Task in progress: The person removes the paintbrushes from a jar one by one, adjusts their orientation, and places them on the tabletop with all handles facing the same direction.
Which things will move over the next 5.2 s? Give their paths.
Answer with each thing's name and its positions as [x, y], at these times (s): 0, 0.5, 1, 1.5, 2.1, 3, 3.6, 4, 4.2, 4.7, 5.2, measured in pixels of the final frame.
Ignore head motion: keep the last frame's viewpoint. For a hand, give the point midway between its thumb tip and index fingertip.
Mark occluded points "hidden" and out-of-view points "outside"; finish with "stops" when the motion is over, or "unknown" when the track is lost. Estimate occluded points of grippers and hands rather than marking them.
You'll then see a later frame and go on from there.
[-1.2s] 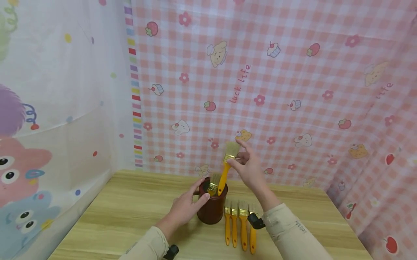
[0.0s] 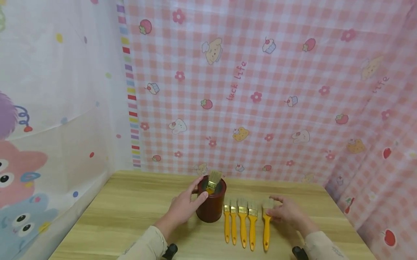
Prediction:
wide yellow-handled paintbrush: [211, 190] [211, 190] [211, 190] [211, 190] [211, 190] [211, 190] [210, 189] [210, 187] [209, 186] [210, 183] [250, 155]
right hand: [264, 201] [259, 202] [258, 203] [259, 205] [260, 201] [222, 178] [213, 180] [209, 182] [208, 181] [209, 172] [257, 141]

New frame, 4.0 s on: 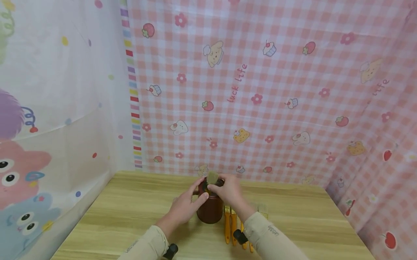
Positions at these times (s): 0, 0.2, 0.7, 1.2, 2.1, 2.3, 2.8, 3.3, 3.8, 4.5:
wide yellow-handled paintbrush: [210, 188] [209, 187] [210, 183] [250, 156] [294, 222] [288, 228] [276, 230] [274, 228] stops
right hand: [210, 183] [209, 182] [210, 173] [257, 142] [287, 198] [280, 205] [269, 208] stops

